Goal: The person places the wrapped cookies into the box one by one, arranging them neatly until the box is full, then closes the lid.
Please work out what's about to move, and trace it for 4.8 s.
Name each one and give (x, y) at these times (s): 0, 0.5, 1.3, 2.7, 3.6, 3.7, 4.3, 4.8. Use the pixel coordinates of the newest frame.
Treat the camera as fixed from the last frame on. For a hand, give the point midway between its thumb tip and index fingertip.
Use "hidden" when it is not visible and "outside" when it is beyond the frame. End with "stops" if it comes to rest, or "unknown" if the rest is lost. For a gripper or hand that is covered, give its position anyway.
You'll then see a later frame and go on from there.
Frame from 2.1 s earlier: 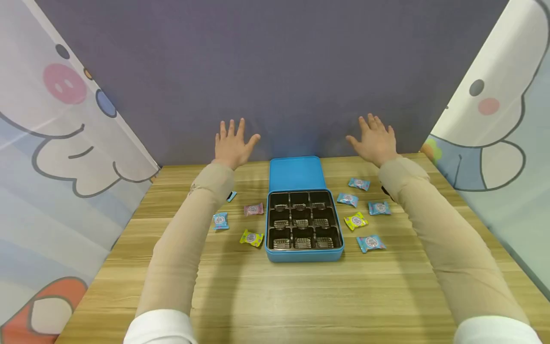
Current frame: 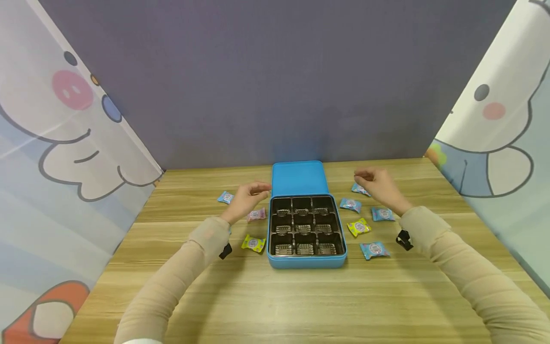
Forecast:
right hand: (358, 175) (359, 184) (358, 190) (369, 177) (363, 185) (364, 185) (362, 189) (363, 190)

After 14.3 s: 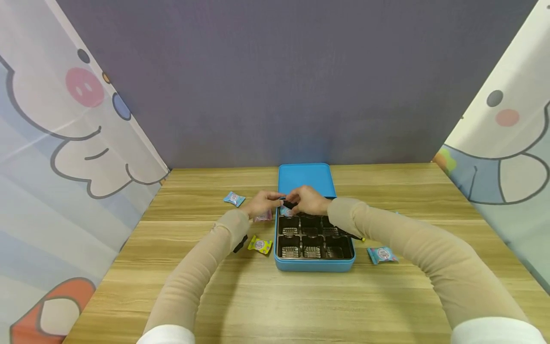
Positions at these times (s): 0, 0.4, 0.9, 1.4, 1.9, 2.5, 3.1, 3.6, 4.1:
right hand: (287, 209) (294, 204) (310, 199) (323, 198) (337, 195) (353, 195) (358, 195) (361, 204) (360, 209)

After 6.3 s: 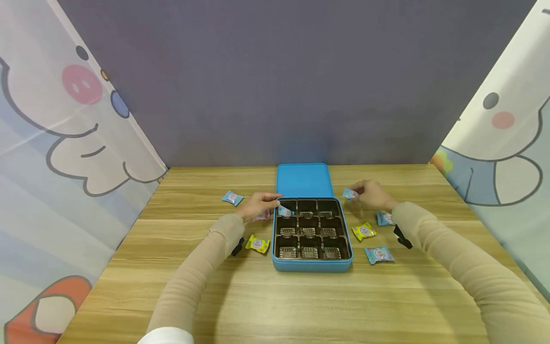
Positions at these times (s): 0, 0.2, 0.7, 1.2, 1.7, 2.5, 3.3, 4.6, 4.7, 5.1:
light blue wrapped cookie: (351, 194) (351, 190) (346, 184) (340, 183) (327, 181) (317, 188) (310, 197) (308, 204) stops
right hand: (353, 197) (353, 191) (346, 186) (339, 185) (328, 184) (316, 191) (308, 200) (307, 208) stops

